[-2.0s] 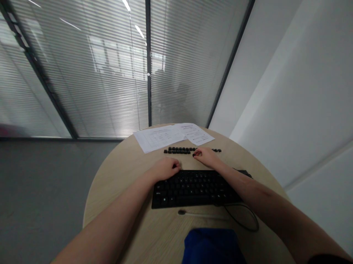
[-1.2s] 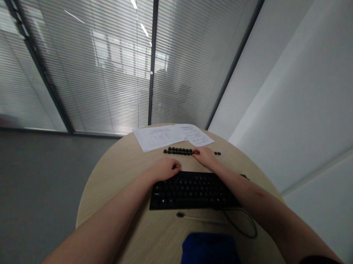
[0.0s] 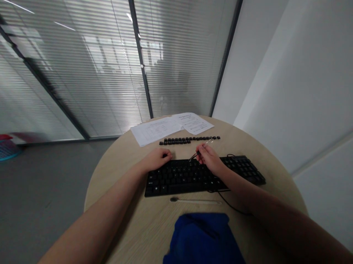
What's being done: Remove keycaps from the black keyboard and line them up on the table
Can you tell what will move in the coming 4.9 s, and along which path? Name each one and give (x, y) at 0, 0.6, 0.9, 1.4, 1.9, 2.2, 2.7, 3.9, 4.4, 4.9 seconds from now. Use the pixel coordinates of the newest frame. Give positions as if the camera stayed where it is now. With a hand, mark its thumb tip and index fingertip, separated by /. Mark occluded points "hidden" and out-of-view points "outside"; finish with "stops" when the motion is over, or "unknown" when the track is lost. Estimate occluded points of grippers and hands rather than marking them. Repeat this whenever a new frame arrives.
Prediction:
wire keycap puller with black handle: (200, 152) (196, 155) (196, 156) (195, 155) (194, 155) (196, 155) (196, 155) (191, 165) (190, 164) (194, 157)
left hand: (171, 157)/(168, 162) (171, 158)/(170, 161) (171, 158)/(170, 162) (172, 158)/(170, 162) (171, 158)/(170, 162) (171, 158)/(170, 162) (171, 158)/(170, 163) (180, 156)/(178, 158) (179, 156)/(177, 158) (178, 153)/(176, 155)
right hand: (198, 146)/(197, 152) (194, 151)/(195, 156) (194, 152)/(194, 156) (192, 156)/(192, 159) (190, 158)/(190, 160) (192, 157)/(192, 159) (193, 158)/(193, 160) (188, 169)/(186, 167) (188, 167)/(187, 168) (193, 157)/(192, 161)

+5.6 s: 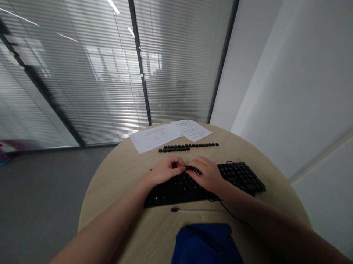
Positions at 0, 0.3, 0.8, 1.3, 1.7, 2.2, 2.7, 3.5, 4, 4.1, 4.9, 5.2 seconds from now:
wire keycap puller with black handle: (195, 170) (200, 164) hidden hidden hidden hidden (217, 156) (205, 160) (204, 161) stops
black keycap: (186, 168) (193, 162) (193, 149) stops
left hand: (185, 169)/(183, 171) (180, 166)/(180, 168) (175, 169)/(176, 170) (174, 169)/(174, 170) (174, 169)/(175, 170) (174, 169)/(175, 170) (176, 168)/(175, 170) (172, 164)/(169, 169) (172, 163)/(169, 169) (172, 164)/(169, 169) (163, 159)/(163, 162) (165, 159)/(164, 163)
right hand: (188, 172)/(187, 168) (195, 165)/(196, 162) (195, 153)/(194, 150) (193, 151)/(193, 149) (193, 151)/(193, 149) (193, 149)/(193, 147) (216, 142)/(209, 149) (203, 154)/(203, 158) (204, 156)/(203, 162) (204, 158)/(203, 162) (203, 158)/(202, 164) (202, 160)/(201, 165)

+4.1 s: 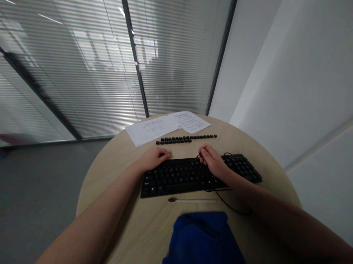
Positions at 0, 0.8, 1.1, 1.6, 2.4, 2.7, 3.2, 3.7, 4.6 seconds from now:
left hand: (169, 156)/(166, 161) (160, 151)/(160, 154) (162, 151)/(161, 156) (164, 152)/(162, 157) (166, 155)/(164, 159) (167, 155)/(165, 159) (170, 155)/(168, 160) (173, 160)/(173, 161) (173, 164)/(174, 161)
right hand: (201, 149)/(200, 154) (200, 150)/(199, 156) (199, 152)/(198, 157) (198, 155)/(197, 158) (194, 158)/(195, 159) (196, 157)/(196, 159) stops

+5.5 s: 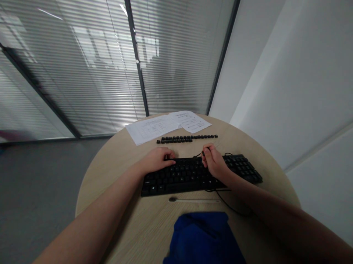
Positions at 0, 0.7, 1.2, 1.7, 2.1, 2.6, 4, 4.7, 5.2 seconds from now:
wire keycap puller with black handle: (206, 151) (198, 165) (196, 167) (200, 158) (199, 163) (199, 161) hidden (215, 132) (204, 149)
black keycap: (195, 158) (187, 153) (182, 154) (183, 154) (189, 160) (191, 159) (194, 140) stops
left hand: (174, 163)/(174, 161) (187, 158)/(184, 160) (183, 156)/(179, 159) (183, 154)/(179, 157) (188, 162)/(184, 164) (179, 156)/(177, 160) (174, 159)/(173, 162) stops
right hand: (204, 150)/(203, 154) (194, 170)/(193, 169) (193, 171)/(191, 169) (202, 158)/(198, 159) (193, 165)/(192, 159) (194, 161)/(194, 158) (194, 142)/(193, 140) (217, 120)/(207, 129) (203, 146)/(202, 148)

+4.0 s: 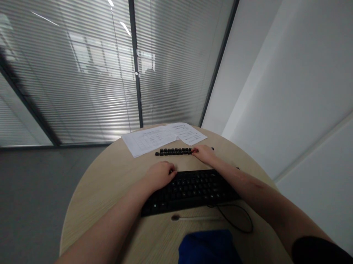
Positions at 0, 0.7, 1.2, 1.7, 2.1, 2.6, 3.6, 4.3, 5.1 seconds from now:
wire keycap puller with black handle: hidden (215, 145) (206, 162) (206, 165) (206, 165) (205, 166) (207, 166) (213, 163) (200, 181)
black keycap: hidden hidden hidden hidden hidden hidden hidden (202, 168) (188, 170)
left hand: (176, 172)/(173, 175) (176, 172)/(173, 175) (176, 172)/(173, 175) (177, 172)/(174, 175) (176, 172)/(173, 175) (177, 172)/(173, 175) (177, 172)/(174, 175) (177, 172)/(174, 175) (189, 172)/(186, 174)
right hand: (193, 154)/(192, 152) (218, 135)/(208, 142) (205, 159)/(203, 160) (205, 161)/(204, 166) (204, 161)/(204, 167) (202, 168)/(201, 170) (204, 168)/(203, 170) (209, 164)/(207, 166) (197, 188)/(196, 187)

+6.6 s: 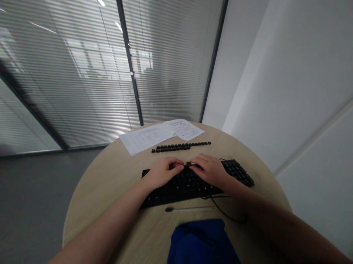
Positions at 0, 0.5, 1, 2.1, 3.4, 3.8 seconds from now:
wire keycap puller with black handle: (197, 166) hidden hidden (212, 154) (203, 160) (203, 160)
black keycap: (189, 164) (193, 147) stops
left hand: (183, 168)/(183, 167) (171, 168)/(171, 168) (171, 169)/(171, 169) (172, 168)/(172, 168) (170, 169)/(170, 169) (170, 169)/(170, 170)
right hand: (193, 166)/(191, 163) (195, 149)/(194, 147) (194, 149)/(193, 148) (211, 146)/(208, 152) (202, 156)/(202, 160) (200, 158)/(201, 163)

